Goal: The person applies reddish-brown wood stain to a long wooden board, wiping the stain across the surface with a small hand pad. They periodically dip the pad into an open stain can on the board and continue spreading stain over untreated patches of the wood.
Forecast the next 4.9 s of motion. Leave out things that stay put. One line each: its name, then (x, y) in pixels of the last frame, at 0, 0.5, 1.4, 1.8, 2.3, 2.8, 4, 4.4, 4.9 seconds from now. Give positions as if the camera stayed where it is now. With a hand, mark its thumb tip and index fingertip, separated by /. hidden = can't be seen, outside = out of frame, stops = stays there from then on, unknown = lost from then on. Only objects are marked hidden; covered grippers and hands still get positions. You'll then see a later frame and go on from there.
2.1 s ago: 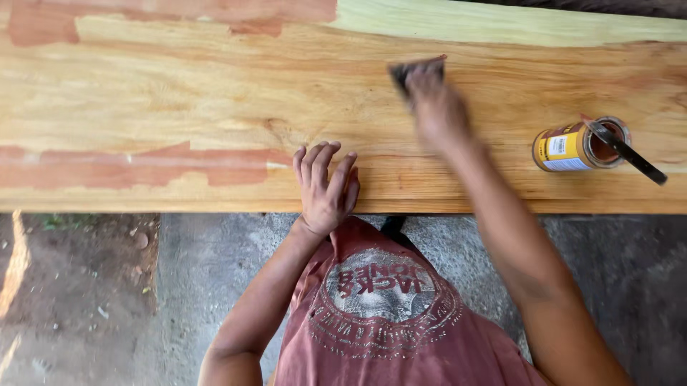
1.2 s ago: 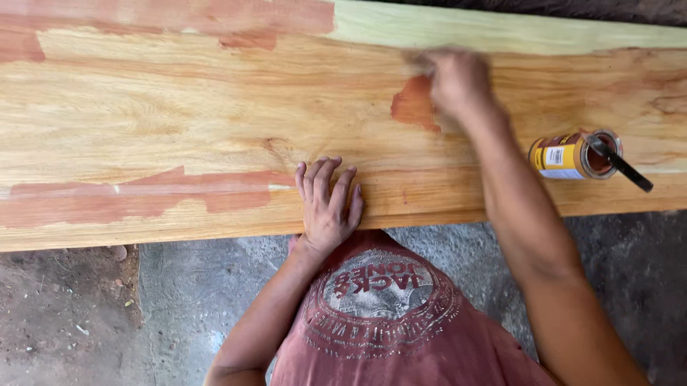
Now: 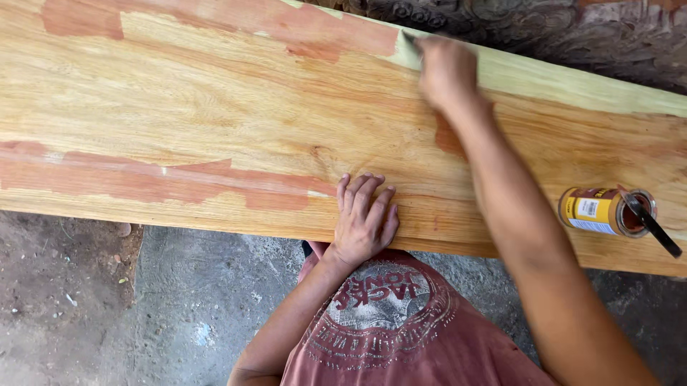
square dark metal scraper: (413, 44) (381, 92) (450, 134) (470, 102) (411, 155) (416, 231) (368, 222) (364, 219) (351, 222)
left hand: (392, 207)/(391, 188) (394, 210)/(393, 191) (380, 210)/(383, 192) (379, 206)/(380, 188) (385, 217)/(386, 201) (298, 233)/(299, 226) (273, 241)/(269, 234) (265, 234)/(261, 226) (232, 187)/(210, 177)
right hand: (427, 67)/(419, 54) (407, 93)/(388, 80) (466, 133)/(456, 128) (484, 100)/(476, 87) (427, 159)/(412, 147) (423, 232)/(407, 216) (379, 225)/(365, 212) (373, 214)/(362, 203) (353, 223)/(337, 214)

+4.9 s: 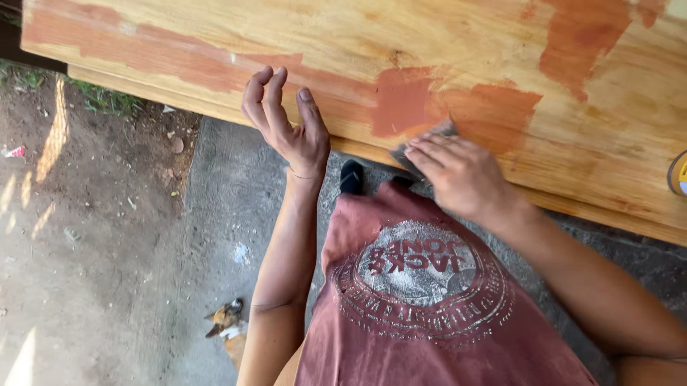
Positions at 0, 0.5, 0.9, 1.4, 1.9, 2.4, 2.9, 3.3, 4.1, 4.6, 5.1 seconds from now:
square dark metal scraper: (421, 147) (412, 98) (413, 68) (512, 109) (379, 110) (408, 89) (386, 77) (249, 48) (222, 90) (330, 125) (432, 157)
left hand: (302, 90)/(283, 72) (318, 95)/(290, 73) (321, 91)/(288, 67) (319, 71)/(288, 49) (237, 78)/(208, 52) (255, 93)/(230, 64) (256, 96)/(235, 66) (183, 76)/(150, 48) (186, 83)/(149, 37) (306, 177)/(318, 157) (409, 166)/(395, 172)
right hand: (424, 148)/(407, 136) (419, 107)/(408, 99) (410, 97)/(414, 92) (503, 110)/(503, 95) (392, 127)/(377, 103) (408, 106)/(402, 88) (381, 94)/(379, 88) (257, 68)/(254, 54) (239, 102)/(231, 82) (326, 178)/(332, 170) outside

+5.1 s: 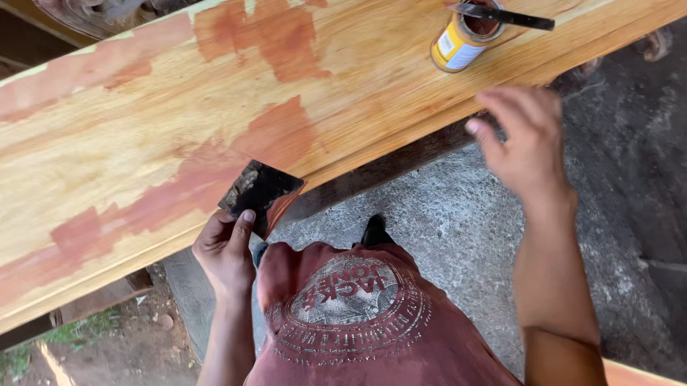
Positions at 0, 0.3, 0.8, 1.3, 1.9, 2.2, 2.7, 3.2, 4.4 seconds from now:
square dark metal scraper: (261, 195) (306, 187) (293, 138) (325, 120) (271, 128) (266, 89) outside (306, 4) outside
open yellow can of wood stain: (466, 38) (466, 38) (466, 38) (454, 48) (356, 28) (361, 24) stops
long flat metal knife blade: (502, 16) (502, 16) (502, 16) (460, 22) (353, 8) outside outside (383, 4) outside
left hand: (249, 214)/(243, 226) (290, 205)/(288, 214) (278, 154)/(275, 161) (313, 138)/(316, 144) (258, 147)/(266, 154) (263, 107)/(257, 100) (291, 3)/(297, 0) (300, 24)/(301, 17) (323, 18)/(321, 8)
right hand: (466, 118)/(482, 93) (428, 78)/(446, 41) (426, 195)/(408, 172) (454, 65)/outside (378, 66)/outside outside outside outside outside

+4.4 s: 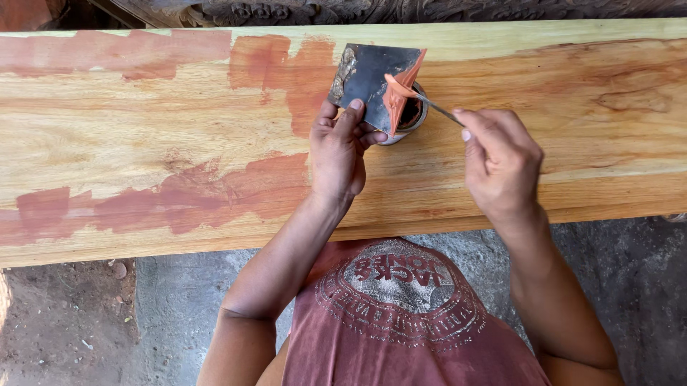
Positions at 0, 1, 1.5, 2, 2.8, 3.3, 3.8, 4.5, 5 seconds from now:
square dark metal scraper: (377, 86) (267, 104) (246, 160) (346, 179) (413, 152) (395, 72) (388, 78) (408, 46) (429, 47)
open yellow can of wood stain: (404, 118) (404, 118) (385, 111) (321, 75) (324, 74) (318, 70) (252, 95) stops
long flat metal knife blade: (438, 107) (403, 86) (385, 77) (317, 43) (330, 44) (324, 48) (243, 68) stops
left hand: (357, 101)/(359, 90) (254, 126)/(250, 114) (229, 181)/(229, 171) (325, 183)/(334, 189) (391, 160)/(382, 144) (337, 96)/(289, 62) (312, 162)/(269, 148) (358, 200)/(352, 185) (359, 199)/(355, 185)
right hand: (468, 128)/(458, 112) (430, 110)/(422, 95) (382, 126)/(387, 64) (325, 112)/(328, 34) (429, 153)/(421, 147) (405, 77)/(387, 59) (398, 75)/(393, 69) (411, 70)/(400, 67) (452, 53)/(437, 46)

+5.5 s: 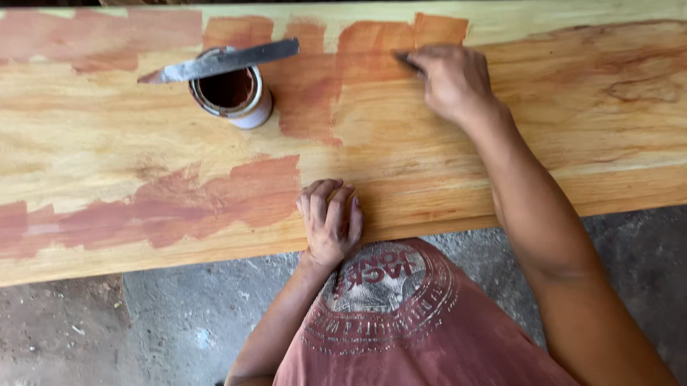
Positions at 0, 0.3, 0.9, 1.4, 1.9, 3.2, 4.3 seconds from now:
square dark metal scraper: (411, 64) (396, 13) (461, 101) (453, 154) (564, 70) (542, 34) (450, 38)
left hand: (353, 201)/(349, 187) (354, 196)/(351, 186) (355, 200)/(353, 192) (343, 192)/(340, 180) (366, 97)/(344, 74) (354, 77)/(326, 63) (384, 85)/(362, 61)
right hand: (429, 59)/(413, 51) (407, 45)/(405, 42) (485, 94)/(467, 85) (470, 142)/(455, 137) (574, 74)/(568, 70) (555, 39)/(544, 25) (469, 42)/(467, 49)

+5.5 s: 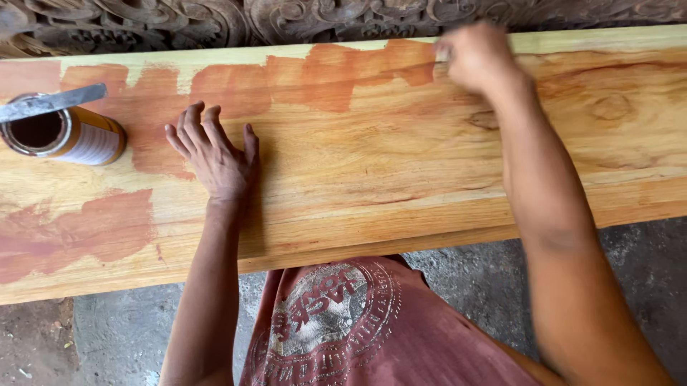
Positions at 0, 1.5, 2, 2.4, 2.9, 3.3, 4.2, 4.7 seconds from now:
square dark metal scraper: (441, 59) (458, 80) (438, 240) (411, 175) (435, 181) (406, 223) (353, 210) (410, 188)
left hand: (247, 128)/(215, 107) (237, 135)/(211, 115) (229, 137)/(202, 113) (236, 130)/(204, 108) (273, 142)/(248, 119) (298, 274)/(288, 241) (238, 238)/(220, 221) (164, 257)/(142, 245)
right hand: (440, 70)/(426, 65) (482, 79)/(471, 72) (460, 227)/(441, 221) (428, 185)/(420, 173) (439, 194)/(434, 189) (410, 232)/(403, 221) (365, 219)/(356, 212) (403, 206)/(404, 195)

